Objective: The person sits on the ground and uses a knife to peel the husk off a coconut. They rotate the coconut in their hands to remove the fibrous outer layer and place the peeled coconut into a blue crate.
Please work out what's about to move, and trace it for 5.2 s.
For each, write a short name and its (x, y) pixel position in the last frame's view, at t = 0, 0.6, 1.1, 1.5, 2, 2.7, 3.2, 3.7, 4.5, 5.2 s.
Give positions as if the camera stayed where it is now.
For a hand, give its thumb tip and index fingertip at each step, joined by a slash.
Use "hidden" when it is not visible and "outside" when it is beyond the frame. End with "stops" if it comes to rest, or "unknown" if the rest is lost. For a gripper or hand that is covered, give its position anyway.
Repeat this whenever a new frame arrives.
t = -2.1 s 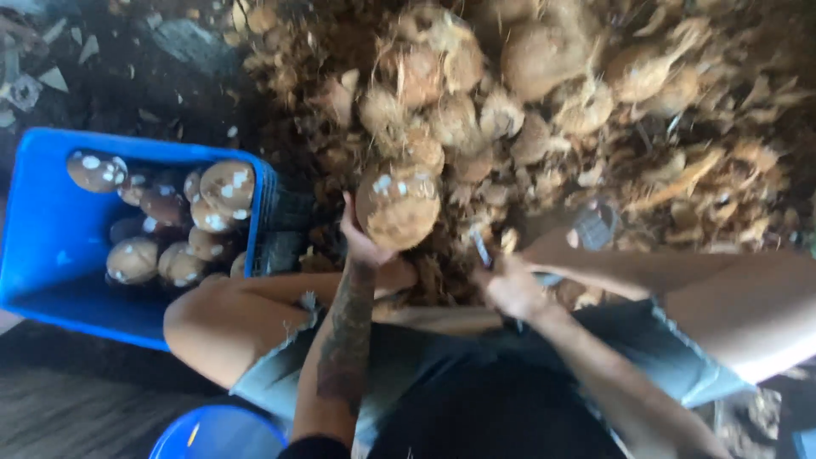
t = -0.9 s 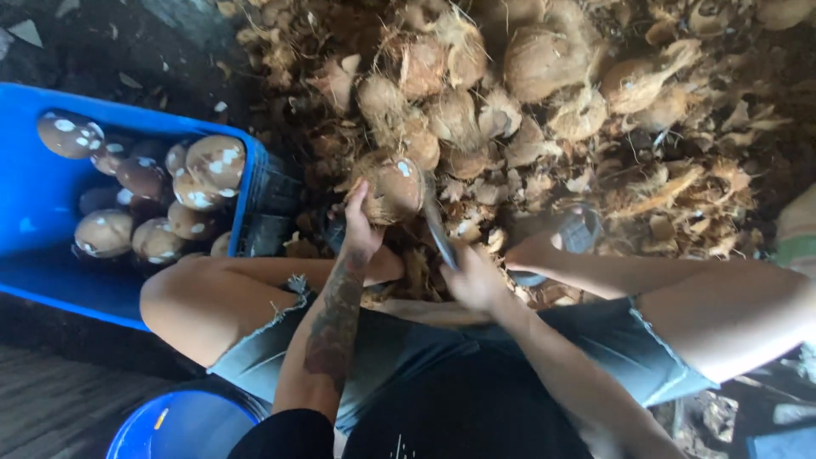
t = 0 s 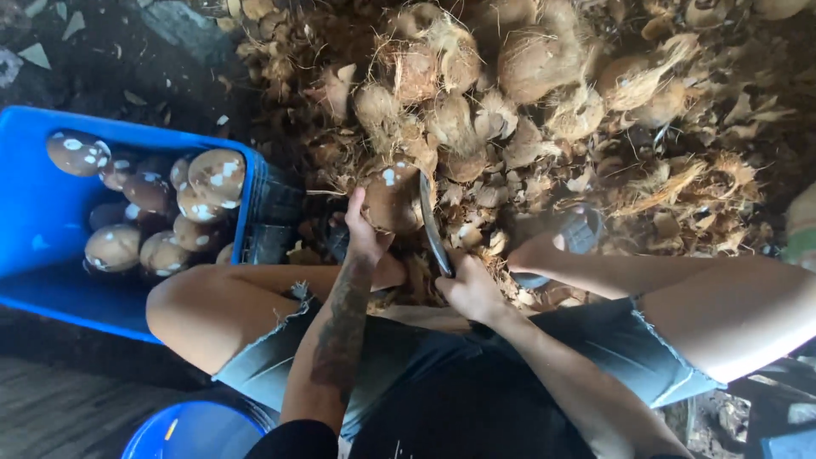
brown coconut with chipped shell: (391, 196) (390, 216) (390, 218) (393, 204) (398, 204) (397, 209) (394, 202) (384, 194) (402, 214) (398, 214)
curved machete knife: (432, 229) (470, 272) (441, 249) (476, 250) (446, 234) (447, 237) (540, 216) (461, 237) (489, 257) (555, 296)
left hand: (363, 190)/(374, 183) (349, 202)/(374, 189) (348, 200)/(367, 194) (349, 192)/(369, 189) (351, 188)/(384, 187) (357, 198)/(381, 187) (363, 207)/(364, 186) (337, 195)/(360, 174) (360, 188)/(366, 192) (361, 204)/(375, 198)
right hand: (437, 289)/(443, 282) (473, 362)/(471, 345) (447, 306)/(453, 292) (455, 337)/(459, 328) (452, 290)/(458, 283) (450, 289)/(452, 290) (467, 314)/(486, 309) (460, 270)/(463, 279) (473, 286)/(474, 290) (464, 293)/(471, 281)

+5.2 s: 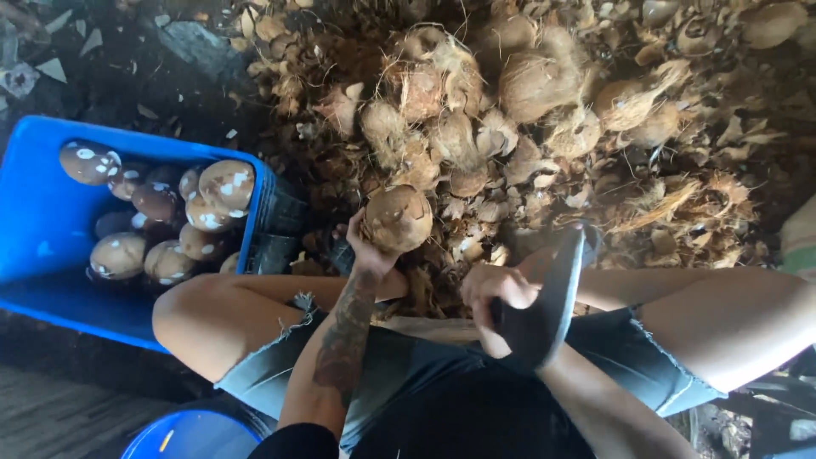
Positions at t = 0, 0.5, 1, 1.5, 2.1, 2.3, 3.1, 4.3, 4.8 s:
curved machete knife: (551, 300) (541, 258) (508, 240) (498, 235) (558, 280) (445, 244) (505, 235) (516, 227) (483, 253)
left hand: (362, 209)/(376, 203) (350, 206)/(372, 196) (353, 199)/(369, 193) (350, 190)/(364, 201) (368, 204)/(387, 200) (356, 202)/(377, 197) (343, 201)/(363, 190) (353, 200)/(374, 193) (347, 195)/(373, 187)
right hand: (462, 297)/(469, 284) (473, 296)/(469, 287) (466, 282)/(466, 291) (466, 282)/(475, 274) (474, 301)/(470, 301) (443, 290)/(451, 284) (477, 265)/(487, 252) (478, 279)/(481, 275) (469, 269)/(470, 281)

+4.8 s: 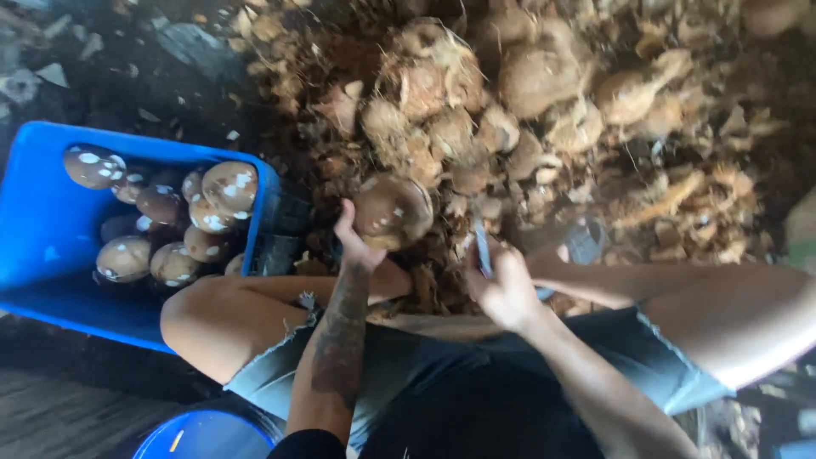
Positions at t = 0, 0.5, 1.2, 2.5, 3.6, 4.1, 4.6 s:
curved machete knife: (482, 246) (460, 229) (523, 250) (453, 248) (455, 223) (494, 254) (486, 238)
left hand: (344, 194)/(369, 185) (339, 198)/(364, 186) (359, 193)/(384, 192) (356, 192)/(375, 191) (343, 193)/(376, 177) (359, 185)/(390, 181) (359, 188)/(385, 188)
right hand: (468, 263)/(470, 275) (464, 287)/(467, 286) (488, 273)/(479, 280) (452, 285)/(459, 288) (437, 273)/(437, 267) (468, 294)/(465, 292) (472, 286)/(470, 284)

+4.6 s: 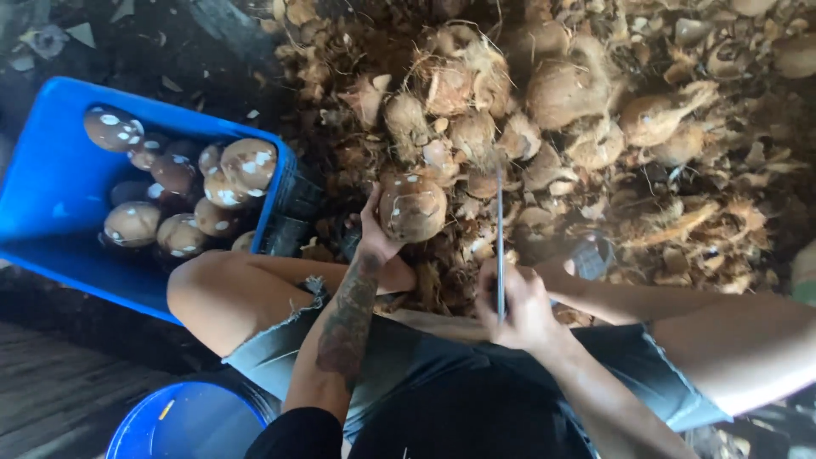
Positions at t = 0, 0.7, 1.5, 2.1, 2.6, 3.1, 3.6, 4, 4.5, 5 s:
curved machete knife: (500, 245) (531, 282) (460, 235) (526, 185) (463, 215) (474, 239) (477, 238) (453, 232) (464, 244) (520, 263)
left hand: (376, 181)/(400, 185) (384, 183)/(395, 194) (384, 198)/(400, 187) (385, 194)/(406, 190) (365, 195)/(399, 186) (371, 187)/(396, 186) (373, 181)/(391, 183) (378, 188)/(395, 191) (406, 250)/(378, 191) (385, 198)/(398, 198)
right hand: (480, 291)/(478, 289) (487, 289)/(487, 294) (458, 276)/(463, 283) (467, 254)/(480, 251) (465, 270)/(466, 278) (470, 280)/(469, 289) (470, 278)/(473, 278) (455, 284)/(460, 277) (472, 287)/(480, 293) (460, 289)/(464, 292)

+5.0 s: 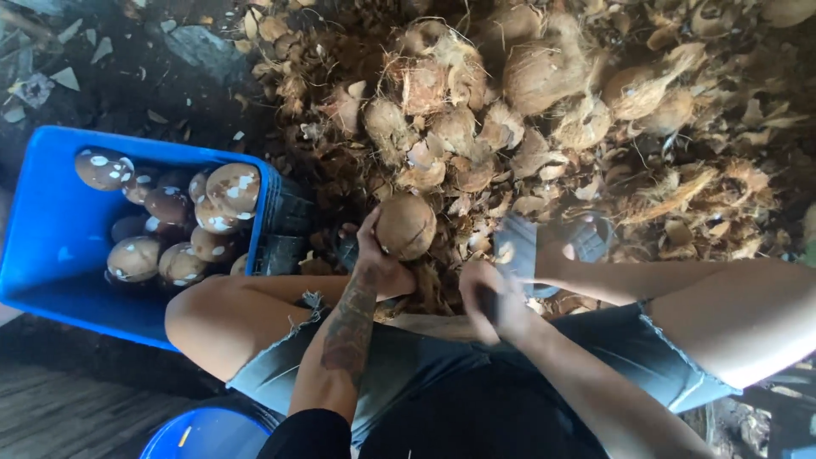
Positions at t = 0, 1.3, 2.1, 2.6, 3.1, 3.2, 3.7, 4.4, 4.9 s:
brown coconut with chipped shell: (404, 226) (402, 227) (404, 222) (403, 223) (393, 218) (389, 209) (387, 222) (373, 207) (393, 213)
curved machete knife: (513, 258) (476, 235) (507, 267) (523, 256) (440, 236) (435, 216) (466, 264) (481, 231) (447, 240)
left hand: (376, 206)/(390, 204) (407, 248)/(364, 207) (373, 203)/(388, 201) (375, 204)/(390, 200) (350, 202)/(370, 196) (340, 205)/(366, 195) (331, 198)/(360, 186) (334, 190)/(361, 183) (349, 203)/(366, 192)
right hand: (455, 290)/(459, 292) (477, 273)/(482, 280) (462, 278)/(465, 276) (466, 285)/(459, 274) (436, 281)/(438, 286) (418, 277)/(418, 271) (467, 299)/(463, 295) (474, 265)/(463, 263) (452, 275)/(459, 282)

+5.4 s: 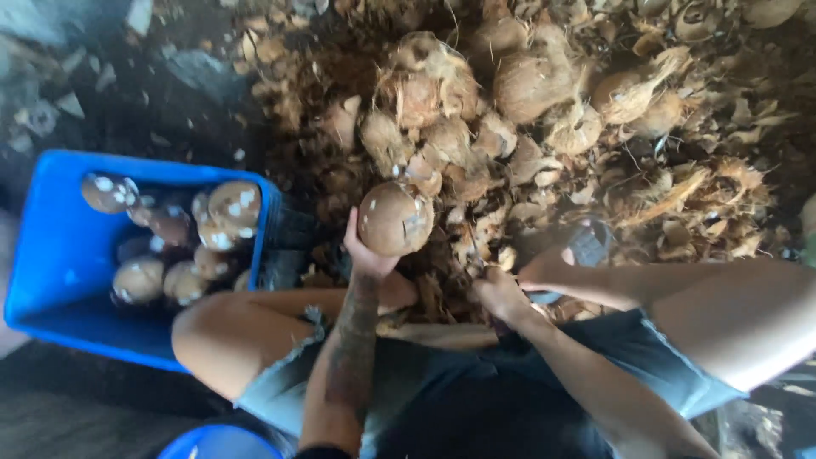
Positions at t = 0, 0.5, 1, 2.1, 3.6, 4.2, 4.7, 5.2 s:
brown coconut with chipped shell: (394, 218) (389, 221) (397, 222) (396, 217) (400, 234) (400, 224) (392, 226) (399, 225)
curved machete knife: (474, 247) (440, 239) (444, 250) (462, 262) (549, 217) (453, 241) (556, 282) (469, 236)
left hand: (346, 212)/(370, 202) (352, 209)/(377, 203) (365, 215)/(381, 211) (363, 213)/(380, 201) (365, 212)/(383, 213) (358, 209)/(384, 204) (355, 219)/(377, 208) (354, 211)/(380, 204)
right hand: (464, 287)/(470, 293) (441, 282)/(454, 277) (458, 294)/(452, 282) (471, 342)/(449, 331) (479, 293)/(477, 290) (459, 288)/(444, 285) (468, 307)/(461, 303) (457, 264)/(436, 252)

